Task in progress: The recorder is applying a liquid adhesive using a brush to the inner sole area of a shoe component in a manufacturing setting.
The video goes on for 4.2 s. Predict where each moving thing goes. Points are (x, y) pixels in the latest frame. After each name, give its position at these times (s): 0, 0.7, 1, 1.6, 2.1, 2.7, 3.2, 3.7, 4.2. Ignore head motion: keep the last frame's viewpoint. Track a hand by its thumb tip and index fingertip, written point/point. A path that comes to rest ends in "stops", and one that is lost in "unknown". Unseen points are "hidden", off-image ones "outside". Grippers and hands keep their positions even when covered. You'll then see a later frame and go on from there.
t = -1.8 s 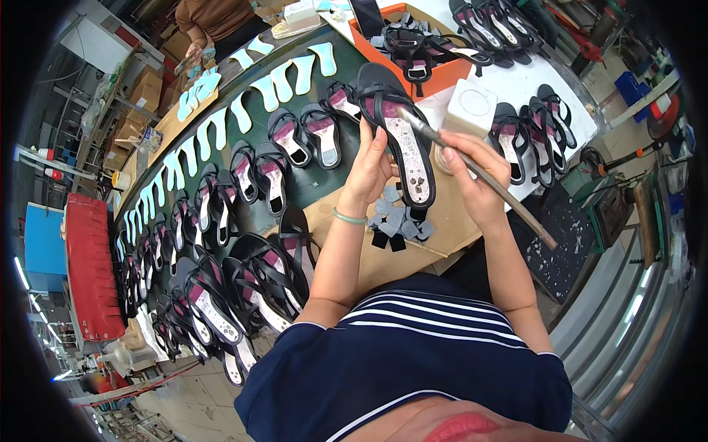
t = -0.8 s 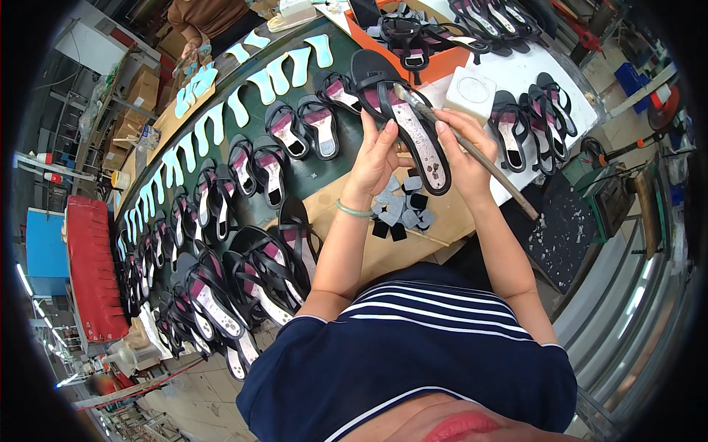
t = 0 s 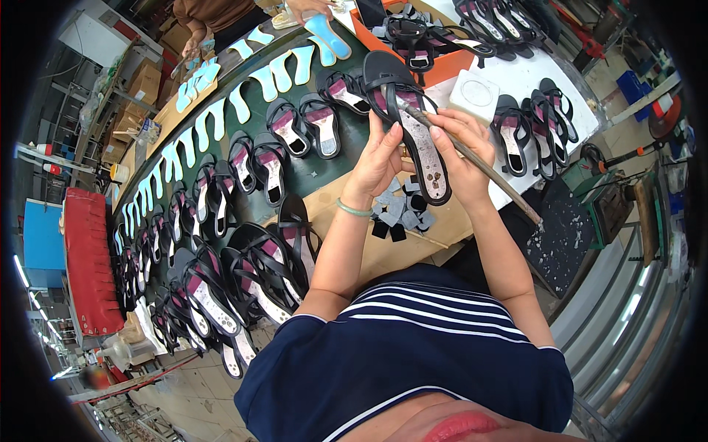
black strappy sandal with white and purple insole: (409, 125) (419, 136) (418, 141) (409, 135) (382, 112) (403, 126) (432, 156) (429, 145) (415, 121)
long-handled glue brush: (469, 156) (490, 126) (495, 120) (508, 130) (495, 184) (485, 127) (460, 115) (480, 90) (488, 161)
left hand: (395, 123)/(387, 97) (402, 131)/(394, 98) (402, 136)/(400, 104) (390, 138)/(389, 99) (362, 105)/(364, 85) (382, 107)/(396, 99) (417, 124)/(432, 113) (414, 118)/(428, 106) (403, 123)/(401, 97)
right hand: (433, 133)/(432, 117) (456, 121)/(450, 110) (461, 118)/(454, 111) (469, 133)/(464, 131) (464, 176)/(460, 169) (467, 157)/(457, 151) (468, 156)/(444, 165) (477, 132)/(461, 145) (453, 140)/(452, 124)

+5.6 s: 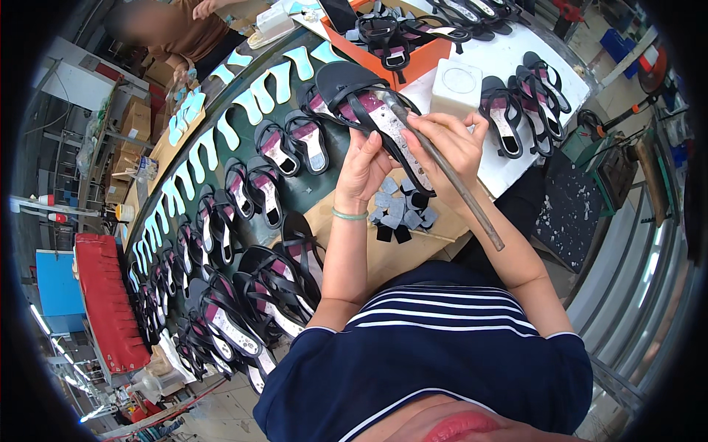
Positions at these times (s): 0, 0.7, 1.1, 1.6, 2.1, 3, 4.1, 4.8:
black strappy sandal with white and purple insole: (378, 118) (374, 114) (366, 114) (363, 116) (356, 116) (343, 116) (316, 119) (385, 108)
long-handled glue brush: (440, 164) (438, 179) (441, 186) (456, 203) (465, 214) (472, 222) (514, 124) (485, 158)
left hand: (375, 131)/(372, 102) (381, 138)/(371, 106) (379, 142)/(369, 106) (375, 144)/(362, 108) (366, 146)/(347, 107) (339, 133)/(326, 102) (282, 124)/(308, 99) (337, 101)/(388, 87)
right hand: (409, 136)/(415, 123) (404, 138)/(417, 133) (410, 145)/(420, 141) (425, 163)/(435, 160) (435, 178)/(444, 173) (442, 187)/(450, 185) (485, 123)/(480, 117) (468, 154)/(460, 145)

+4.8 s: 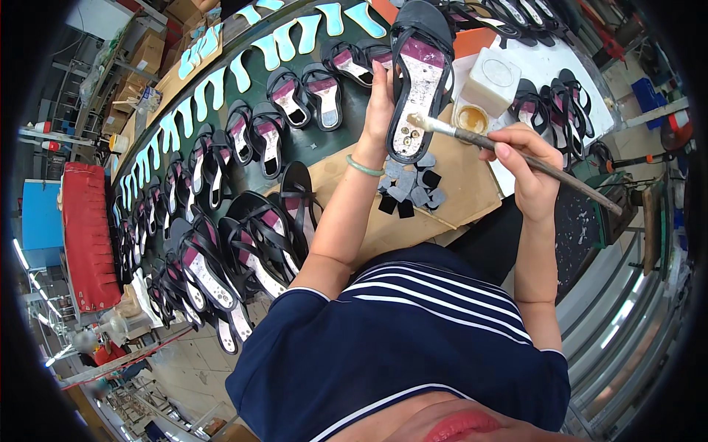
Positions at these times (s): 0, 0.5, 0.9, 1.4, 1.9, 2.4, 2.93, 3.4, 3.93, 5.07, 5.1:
black strappy sandal with white and purple insole: (420, 80) (427, 84) (429, 85) (432, 89) (433, 90) (432, 90) (446, 96) (474, 133) (486, 171) (472, 172) (471, 169)
long-handled glue brush: (514, 156) (505, 168) (514, 152) (526, 143) (517, 159) (504, 170) (506, 165) (522, 141) (530, 124) (567, 126) (574, 132)
left hand: (374, 60)/(428, 60) (379, 59)/(436, 59) (380, 58)/(437, 58) (385, 57)/(436, 55) (388, 58)/(441, 59) (387, 56)/(442, 57) (405, 55)/(455, 67) (467, 70)/(490, 95) (500, 139)/(512, 142) (492, 130)/(497, 149) (489, 122)/(497, 142)
right hand: (499, 147)/(492, 136) (485, 162)/(480, 151) (498, 148)/(493, 138) (507, 137)/(503, 126) (497, 157)/(495, 143) (487, 172)/(482, 158) (487, 169)/(479, 157) (496, 157)/(486, 145) (501, 147)/(492, 140) (569, 149)/(555, 137) (587, 143)/(571, 129)

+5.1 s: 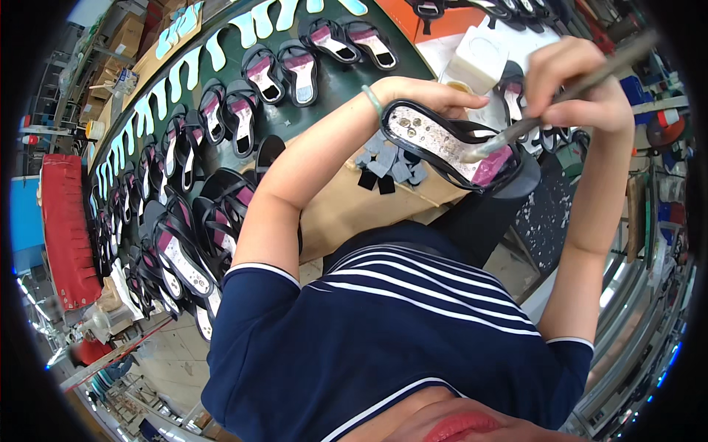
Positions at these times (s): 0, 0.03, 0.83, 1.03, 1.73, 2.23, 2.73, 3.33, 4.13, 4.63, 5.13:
black strappy sandal with white and purple insole: (456, 146) (455, 143) (253, 43) (249, 51) (294, 43) (380, 59) (397, 72) (404, 71) (302, 46) (300, 47) (294, 47)
long-handled glue brush: (559, 99) (567, 105) (390, 103) (385, 109) (424, 80) (449, 59) (464, 59) (406, 76) (464, 161) (451, 162) (460, 166)
small grey square heel pad: hidden hidden hidden hidden (397, 98) (416, 79) (416, 102) (399, 122) (368, 79) stops
left hand: (478, 104)/(482, 124) (475, 96)/(482, 116) (210, 51)/(236, 23) (211, 65)/(232, 38) (259, 49)/(290, 28) (346, 50)/(389, 40) (366, 52)/(402, 52) (378, 56)/(411, 71) (284, 72)/(299, 34) (282, 78)/(290, 39) (272, 85)/(285, 44)
right hand: (561, 122)/(547, 110) (580, 117)/(563, 103) (390, 122)/(395, 117) (393, 130)/(395, 116) (402, 96)/(393, 89) (418, 78)/(422, 71) (428, 93)/(425, 87) (408, 110)/(412, 93) (440, 140)/(437, 123) (423, 139)/(426, 121) unknown

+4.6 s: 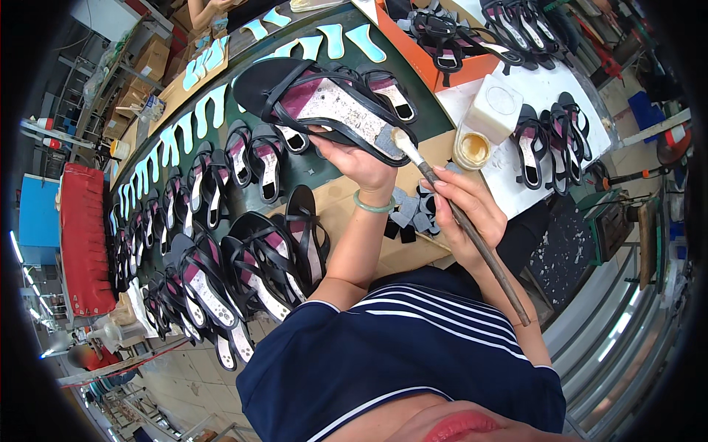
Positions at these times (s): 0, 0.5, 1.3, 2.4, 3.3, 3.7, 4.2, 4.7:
black strappy sandal with white and purple insole: (326, 106) (321, 108) (319, 108) (369, 99) (347, 102) (366, 99) (377, 99) (379, 105)
long-handled glue brush: (461, 218) (469, 221) (482, 227) (463, 117) (482, 144) (476, 125) (464, 110) (465, 116)
small grey square heel pad: (388, 141) (386, 142) (383, 138) (409, 149) (389, 141) (403, 147) (413, 150) (416, 152)
left hand: (311, 136)/(316, 97) (303, 143)/(313, 104) (301, 140)/(310, 100) (336, 108)/(374, 82) (320, 113)/(343, 85) (331, 109)/(366, 81) (343, 109)/(381, 87) (347, 108)/(384, 88)

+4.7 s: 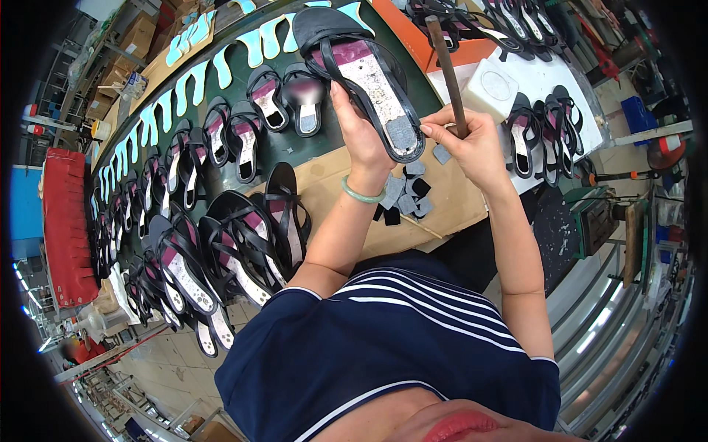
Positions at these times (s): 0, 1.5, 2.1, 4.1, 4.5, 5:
black strappy sandal with white and purple insole: (365, 81) (341, 76) (491, 10) hidden hidden hidden
long-handled glue brush: (455, 97) (555, 140) (628, 221) (588, 175) (505, 134) (527, 148)
small grey square heel pad: (402, 131) (363, 117) (494, 19) hidden hidden hidden
black strappy sandal with white and purple insole: hidden hidden hidden hidden (367, 2) (342, 65)
left hand: (330, 83)/(371, 63) (301, 82)/(338, 59) outside unknown
right hand: (424, 128)/(424, 126) (543, 155)/(536, 162) (635, 207)/(618, 211) (576, 167)/(576, 156) (487, 131)/(485, 126) (505, 148)/(498, 142)

